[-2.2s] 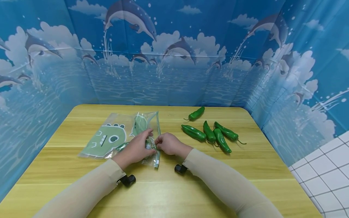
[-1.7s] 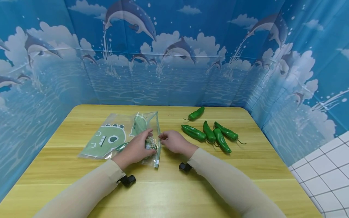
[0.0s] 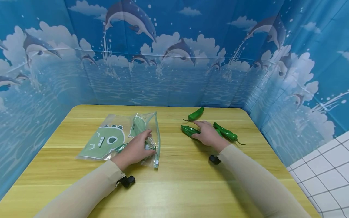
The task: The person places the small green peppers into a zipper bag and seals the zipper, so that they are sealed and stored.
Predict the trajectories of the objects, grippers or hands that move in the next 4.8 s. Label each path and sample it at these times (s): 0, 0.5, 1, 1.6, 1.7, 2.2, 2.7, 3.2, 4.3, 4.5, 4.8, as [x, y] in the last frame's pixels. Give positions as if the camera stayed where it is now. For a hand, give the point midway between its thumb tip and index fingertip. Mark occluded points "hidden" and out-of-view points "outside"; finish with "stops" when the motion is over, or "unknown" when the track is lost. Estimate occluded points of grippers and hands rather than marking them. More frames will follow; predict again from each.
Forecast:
small green pepper: [192, 132] [192, 132] [192, 133] [190, 133] [190, 134] [190, 134] [190, 134] [191, 134] [175, 133] [171, 136] [168, 138]
right hand: [198, 128] [201, 129] [200, 132] [197, 133] [198, 133] [198, 133] [198, 133] [198, 133] [181, 133] [177, 136] [174, 139]

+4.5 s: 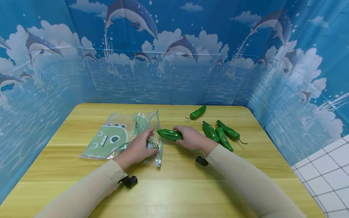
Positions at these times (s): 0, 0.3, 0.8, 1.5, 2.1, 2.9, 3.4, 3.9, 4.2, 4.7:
small green pepper: [171, 135] [167, 137] [164, 138] [159, 139] [156, 139] [155, 140] [152, 140] [151, 140] stops
right hand: [179, 135] [176, 138] [174, 138] [168, 138] [166, 137] [169, 140] [167, 140] [166, 139] [169, 141] [166, 141]

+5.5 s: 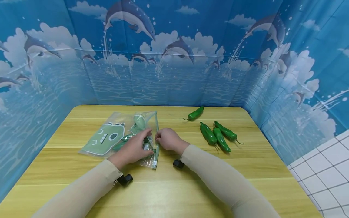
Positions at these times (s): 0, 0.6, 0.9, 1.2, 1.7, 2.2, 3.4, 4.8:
right hand: [161, 140] [160, 140] [161, 140] [161, 139] [160, 137] [170, 131] [191, 129] [208, 132]

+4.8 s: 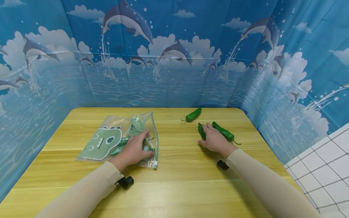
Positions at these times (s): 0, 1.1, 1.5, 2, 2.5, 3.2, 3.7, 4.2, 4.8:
small green pepper: [202, 132] [199, 134] [198, 133] [198, 133] [198, 133] [198, 134] [184, 131] [168, 134] [161, 137]
right hand: [206, 133] [205, 135] [206, 135] [205, 135] [205, 135] [206, 134] [191, 131] [175, 134] [169, 136]

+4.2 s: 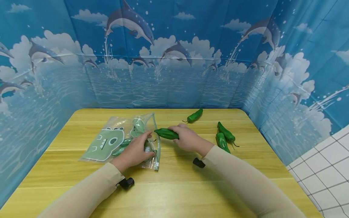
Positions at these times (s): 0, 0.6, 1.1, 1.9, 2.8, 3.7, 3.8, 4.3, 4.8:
small green pepper: [167, 134] [161, 137] [160, 138] [158, 140] [156, 140] stops
right hand: [176, 134] [170, 136] [169, 137] [166, 138] [165, 138] stops

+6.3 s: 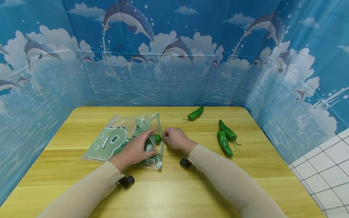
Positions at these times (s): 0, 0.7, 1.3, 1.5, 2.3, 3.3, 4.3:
right hand: [169, 139] [165, 139] [168, 139] [166, 139] [164, 139] [181, 127] [209, 120]

